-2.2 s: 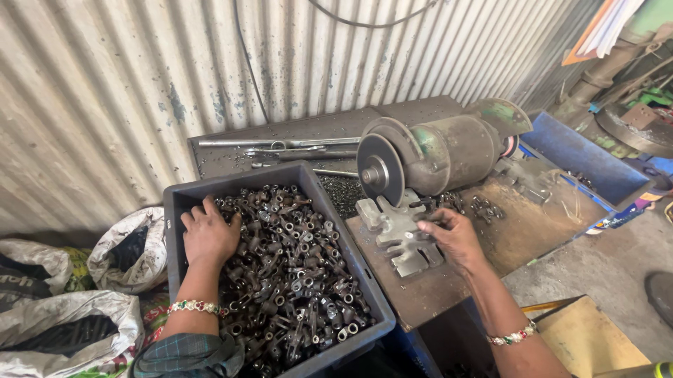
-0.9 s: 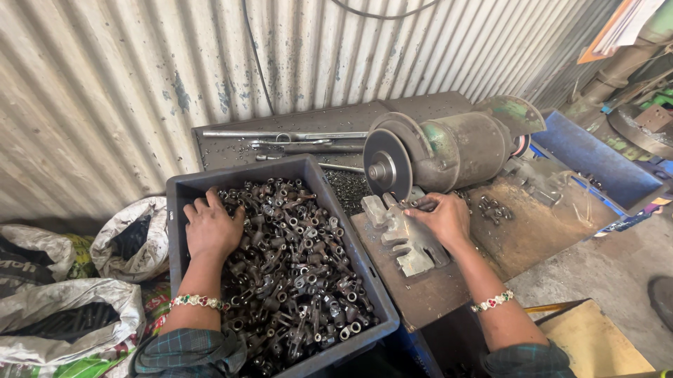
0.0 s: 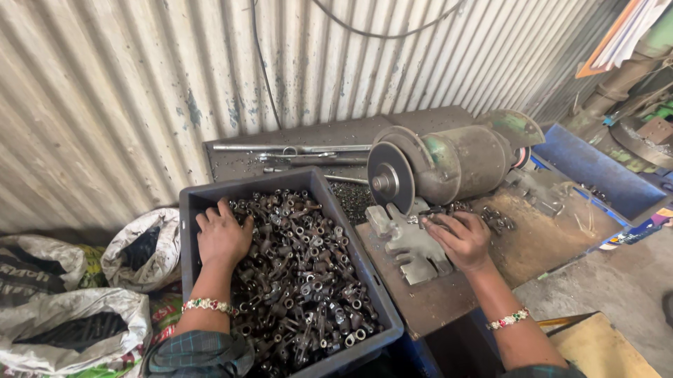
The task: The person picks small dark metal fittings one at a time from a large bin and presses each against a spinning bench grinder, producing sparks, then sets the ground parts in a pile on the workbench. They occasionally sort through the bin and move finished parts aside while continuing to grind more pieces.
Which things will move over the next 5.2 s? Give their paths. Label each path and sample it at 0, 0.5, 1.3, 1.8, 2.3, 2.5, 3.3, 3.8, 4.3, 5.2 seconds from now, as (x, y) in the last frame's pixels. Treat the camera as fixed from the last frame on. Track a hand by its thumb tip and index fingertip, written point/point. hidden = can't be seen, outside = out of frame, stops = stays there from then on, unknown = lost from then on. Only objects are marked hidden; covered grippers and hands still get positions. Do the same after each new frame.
small dark metal fitting: hidden hidden (458, 236) (427, 235) (429, 222) (427, 218) (424, 212) (440, 228) hidden hidden
right hand: (429, 225)/(427, 222) (413, 224)/(424, 211) (460, 245)/(451, 226) (428, 242)/(427, 227) (416, 228)/(428, 222) (413, 224)/(425, 219) (414, 221)/(424, 209) (430, 234)/(432, 231) (505, 258)/(507, 241) (455, 234)/(462, 219)

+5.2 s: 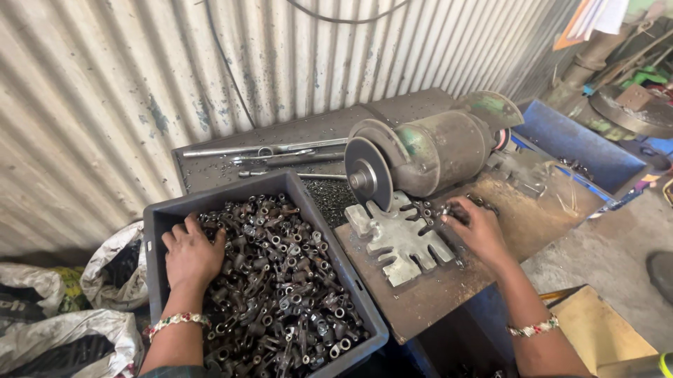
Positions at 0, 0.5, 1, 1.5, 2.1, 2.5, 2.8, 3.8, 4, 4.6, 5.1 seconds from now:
small dark metal fitting: (453, 212) (419, 220) (410, 206) (408, 206) (435, 233) (402, 207) (407, 215) hidden hidden hidden hidden
small dark metal fitting: hidden hidden hidden hidden hidden hidden hidden (431, 203) (433, 209) (409, 220) (407, 204)
left hand: (224, 233)/(189, 218) (230, 228)/(197, 212) (233, 228)/(200, 211) (232, 225)/(198, 210) (225, 229)/(192, 215) (225, 229)/(192, 212) (225, 229)/(192, 213) (224, 229)/(192, 213) (226, 229)/(197, 217) (230, 227)/(202, 215) (233, 226)/(204, 214)
right hand: (440, 219)/(447, 204) (407, 228)/(418, 217) (397, 213)/(409, 205) (406, 213)/(411, 202) (430, 239)/(436, 225) (391, 217)/(402, 204) (399, 221)/(397, 216) (424, 209)/(435, 205) (419, 214)/(421, 206) (398, 224)/(412, 217) (397, 210)/(407, 201)

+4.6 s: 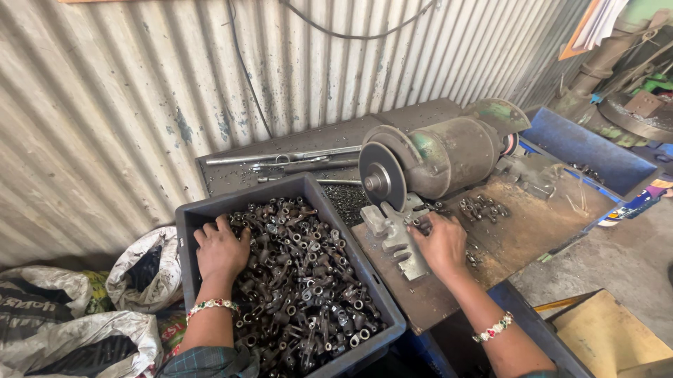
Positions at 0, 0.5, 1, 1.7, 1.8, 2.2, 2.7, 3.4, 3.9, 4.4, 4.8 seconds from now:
small dark metal fitting: (421, 225) (419, 209) (421, 211) (429, 232) (436, 241) hidden hidden hidden hidden hidden hidden
small dark metal fitting: hidden hidden hidden hidden hidden hidden (441, 214) (416, 215) (414, 211) (432, 229) hidden
right hand: (410, 229)/(423, 222) (409, 215)/(418, 207) (416, 220)/(415, 209) (425, 235)/(418, 230) (430, 239)/(424, 237) (477, 247)/(478, 230) (430, 222)/(435, 209) (402, 220)/(415, 214) (407, 220)/(416, 207) (421, 232)/(419, 230) (499, 293)/(492, 267)

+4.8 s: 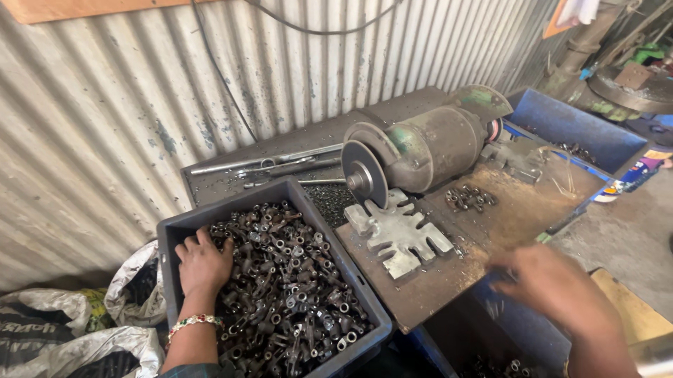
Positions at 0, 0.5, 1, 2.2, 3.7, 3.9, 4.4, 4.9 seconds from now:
small dark metal fitting: hidden (450, 196) (419, 215) (407, 206) hidden hidden hidden hidden
small dark metal fitting: hidden hidden hidden hidden (440, 208) (449, 212) (417, 223) (411, 202)
right hand: (492, 280)/(484, 254) (443, 203)/(454, 191) (403, 222)/(415, 213) (404, 212)/(404, 203) (430, 220)/(437, 203) (443, 218)/(449, 205) (405, 234)/(409, 218) (400, 210)/(410, 201)

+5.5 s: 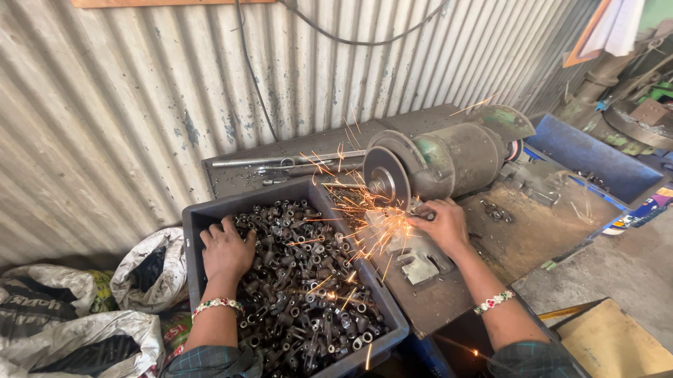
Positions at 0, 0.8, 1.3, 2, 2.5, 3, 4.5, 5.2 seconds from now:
small dark metal fitting: (422, 214) (534, 306) hidden hidden hidden hidden hidden hidden
small dark metal fitting: hidden hidden (469, 231) (431, 236) (429, 224) (419, 214) hidden hidden
small dark metal fitting: hidden hidden hidden hidden hidden hidden (508, 224) (434, 224)
left hand: (254, 233)/(227, 219) (246, 237)/(218, 225) (247, 236)/(219, 223) (252, 233)/(226, 221) (254, 233)/(227, 219) (254, 233)/(227, 222) (236, 242)/(209, 227) (247, 236)/(220, 223)
right hand: (411, 223)/(421, 212) (519, 314)/(511, 287) (458, 236)/(469, 221) (423, 241)/(430, 227) (419, 231)/(427, 216) (409, 222)/(420, 212) (496, 225)/(503, 213) (418, 228)/(431, 221)

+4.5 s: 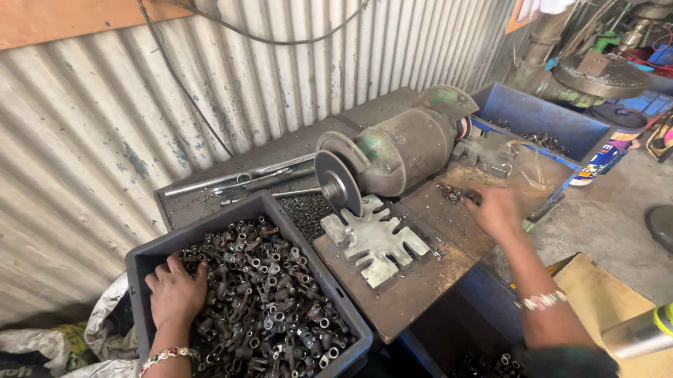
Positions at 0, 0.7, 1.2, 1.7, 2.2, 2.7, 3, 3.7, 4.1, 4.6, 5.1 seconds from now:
small dark metal fitting: (471, 196) (401, 209) (395, 221) (393, 207) (387, 203) (387, 209) (417, 237) (376, 209) (416, 246) hidden hidden
small dark metal fitting: hidden hidden hidden hidden hidden hidden hidden hidden hidden (457, 192) (408, 211)
left hand: (204, 265)/(173, 255) (214, 257)/(184, 249) (222, 253)/(192, 247) (222, 252)/(191, 245) (222, 252)/(191, 246) (220, 253)/(189, 245) (215, 257)/(184, 249) (210, 259)/(179, 252) (207, 262)/(174, 253) (204, 263)/(173, 254) (213, 255)/(183, 248)
right hand: (461, 200)/(466, 186) (386, 216)/(398, 206) (388, 227)/(386, 213) (384, 216)/(392, 203) (380, 213)/(386, 199) (386, 218)/(384, 207) (412, 237)/(409, 239) (372, 220)/(378, 206) (426, 253)/(424, 229) (447, 191)/(459, 175) (395, 219)/(401, 212)

